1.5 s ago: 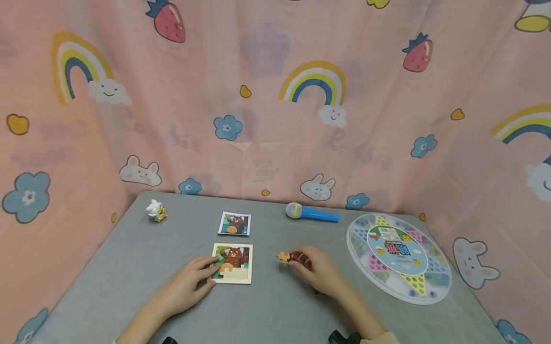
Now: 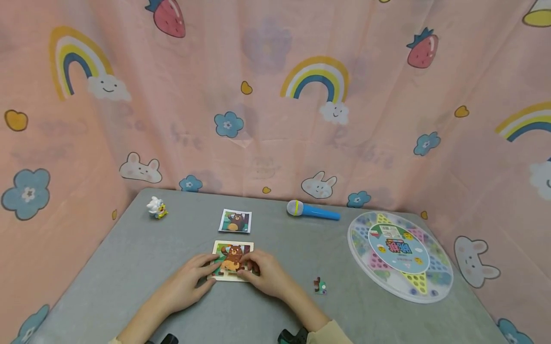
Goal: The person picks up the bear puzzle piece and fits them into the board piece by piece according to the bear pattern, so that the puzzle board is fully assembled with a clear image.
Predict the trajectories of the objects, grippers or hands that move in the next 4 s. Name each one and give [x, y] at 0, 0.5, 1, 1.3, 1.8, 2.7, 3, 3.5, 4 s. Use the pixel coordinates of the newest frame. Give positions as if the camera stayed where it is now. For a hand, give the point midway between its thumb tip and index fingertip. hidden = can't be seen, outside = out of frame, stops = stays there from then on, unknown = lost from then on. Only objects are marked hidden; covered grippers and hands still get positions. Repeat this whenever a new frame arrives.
right hand: [246, 268] [243, 271] [243, 270] [243, 270] [243, 271] [246, 267] [260, 261] [306, 258] [333, 268]

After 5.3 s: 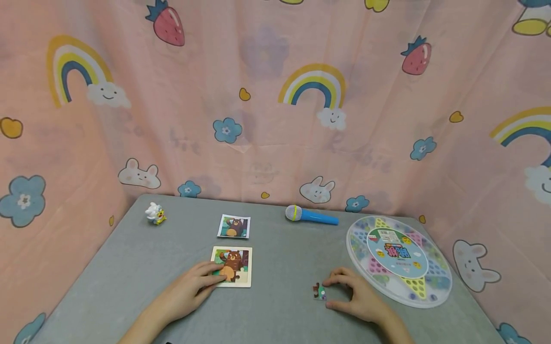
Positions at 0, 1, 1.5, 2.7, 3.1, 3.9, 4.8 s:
green and brown corner puzzle piece: [319, 290] [318, 290] [320, 288] [323, 279] [322, 278] [282, 258] [242, 269]
right hand: [331, 292] [330, 290] [329, 289] [332, 280] [331, 278] [291, 259] [252, 268]

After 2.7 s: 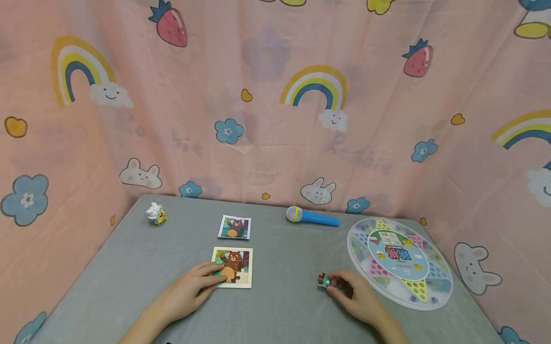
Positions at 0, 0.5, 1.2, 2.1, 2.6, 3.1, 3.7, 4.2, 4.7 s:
green and brown corner puzzle piece: [324, 280] [323, 279] [283, 259] [243, 269] [243, 276] [243, 277] [242, 276] [243, 276] hidden
right hand: [333, 281] [331, 279] [291, 260] [253, 269] [252, 278] stops

